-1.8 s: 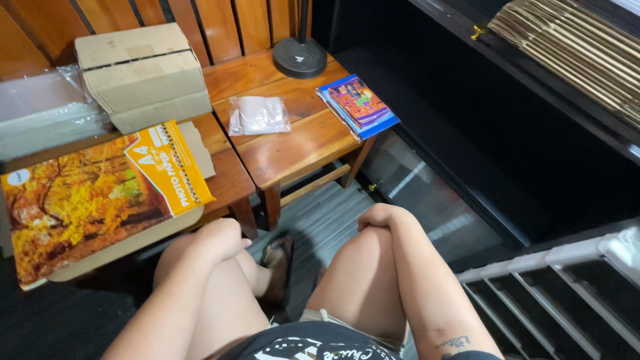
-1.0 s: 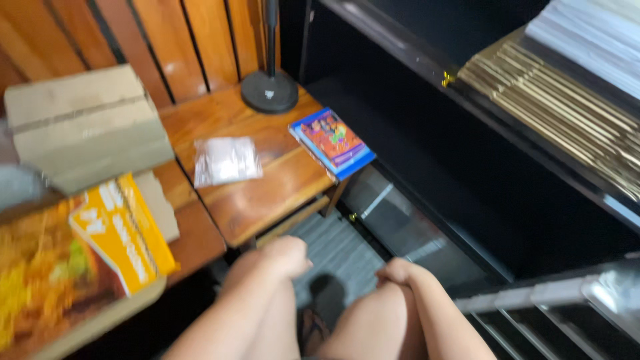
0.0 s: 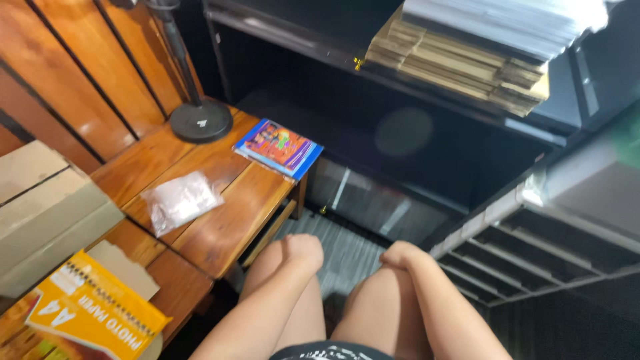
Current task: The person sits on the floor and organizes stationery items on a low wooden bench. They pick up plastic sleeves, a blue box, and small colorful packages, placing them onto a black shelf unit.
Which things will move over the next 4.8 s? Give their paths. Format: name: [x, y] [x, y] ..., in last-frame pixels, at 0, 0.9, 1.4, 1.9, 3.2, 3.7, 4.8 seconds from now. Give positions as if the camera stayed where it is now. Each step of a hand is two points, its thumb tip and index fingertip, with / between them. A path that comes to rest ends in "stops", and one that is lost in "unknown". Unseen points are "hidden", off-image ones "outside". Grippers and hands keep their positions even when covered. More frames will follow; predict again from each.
blue printed packets: [298, 160] [298, 160] [298, 160] [299, 161] [289, 178] [289, 179] [299, 191]
orange Halloween packets with purple edges: [279, 145] [279, 145] [279, 145] [279, 145] [244, 141] stops
left hand: [312, 245]/[310, 252] [312, 241]/[308, 242] [303, 218]/[305, 217] [283, 179]/[281, 172] [262, 179]/[257, 169] [260, 190]/[247, 181] [274, 232]/[267, 211]
right hand: [383, 263]/[390, 261] [369, 247]/[374, 249] [307, 185]/[308, 186] [304, 179]/[307, 182] [307, 219]/[312, 221] [319, 219]/[329, 210] [339, 227]/[342, 211]

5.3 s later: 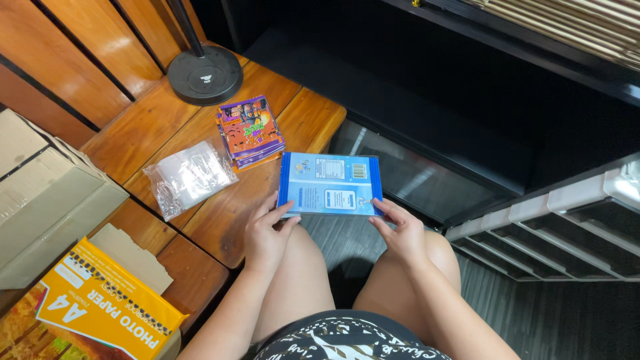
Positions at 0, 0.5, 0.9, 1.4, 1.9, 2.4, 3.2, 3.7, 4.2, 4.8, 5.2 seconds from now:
blue printed packets: [331, 184] [347, 191] [376, 174] [560, 10] outside outside outside outside outside stops
left hand: [298, 220]/[292, 202] [310, 223]/[304, 209] [323, 209]/[321, 195] [424, 73]/[432, 44] outside outside outside outside outside [370, 212]/[375, 206] [358, 231]/[359, 223]
right hand: [369, 219]/[376, 200] [392, 228]/[397, 210] [429, 229]/[441, 206] outside outside outside outside outside outside [440, 162]/[441, 152] [365, 213]/[362, 210]

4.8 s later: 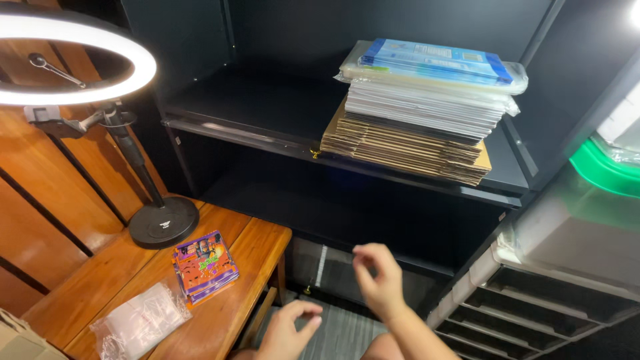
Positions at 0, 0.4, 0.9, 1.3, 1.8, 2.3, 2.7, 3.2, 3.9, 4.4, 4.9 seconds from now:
orange Halloween packets with purple edges: [205, 265] [205, 265] [205, 265] [205, 265] [205, 265] [189, 268] [202, 265] [230, 270] [220, 278] [222, 278] [216, 277]
left hand: [318, 318]/[322, 311] [318, 344]/[318, 335] outside/[315, 354] outside [298, 338]/[298, 333] [208, 277]/[191, 268] [218, 269]/[205, 261] [247, 267]/[244, 257] [234, 304]/[220, 284] [227, 304]/[220, 290] [218, 302]/[215, 291]
right hand: [358, 260]/[355, 252] [320, 322]/[316, 319] [315, 343]/[312, 346] [317, 353]/[315, 354] [306, 333]/[304, 329] [237, 282]/[243, 259] [232, 285]/[242, 266] [221, 314]/[228, 292] [272, 294]/[269, 267] [267, 291]/[261, 274] [257, 287]/[253, 273]

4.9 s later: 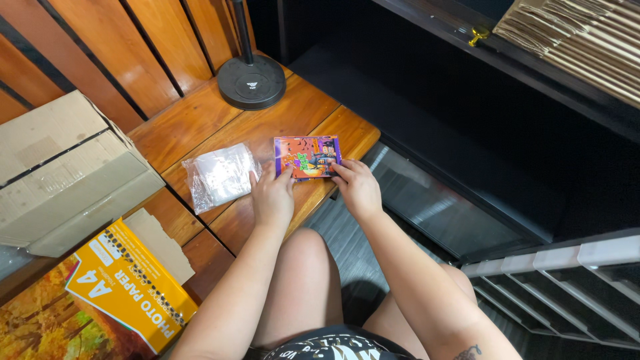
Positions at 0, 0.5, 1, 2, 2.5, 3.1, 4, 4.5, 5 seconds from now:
orange Halloween packets with purple edges: [308, 157] [308, 157] [307, 157] [307, 156] [308, 155] [354, 130] outside outside outside
left hand: [293, 179]/[292, 167] [295, 183]/[294, 172] [296, 179]/[292, 169] [298, 177]/[284, 163] [296, 176]/[285, 164] [327, 160]/[319, 143] outside outside outside
right hand: [333, 178]/[333, 164] [334, 179]/[333, 167] [336, 178]/[335, 165] [340, 177]/[336, 163] [339, 171]/[337, 158] [395, 159]/[393, 144] outside outside outside

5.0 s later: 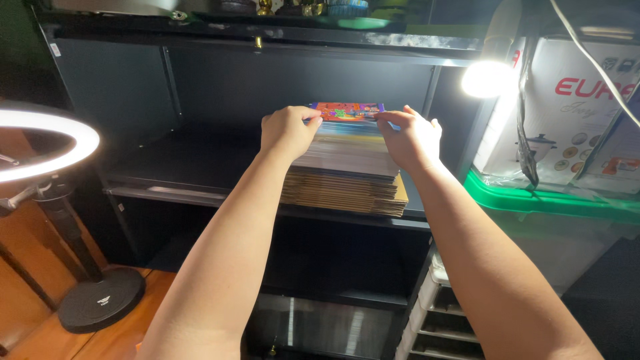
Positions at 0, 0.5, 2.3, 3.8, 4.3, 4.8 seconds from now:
orange Halloween packets with purple edges: [346, 112] [351, 116] [348, 129] hidden hidden hidden
left hand: [317, 117]/[319, 115] [315, 120]/[318, 118] outside outside outside outside
right hand: [377, 120]/[375, 116] [378, 128]/[376, 122] outside [215, 348]/[209, 335] [214, 346]/[213, 341] [215, 350]/[213, 334]

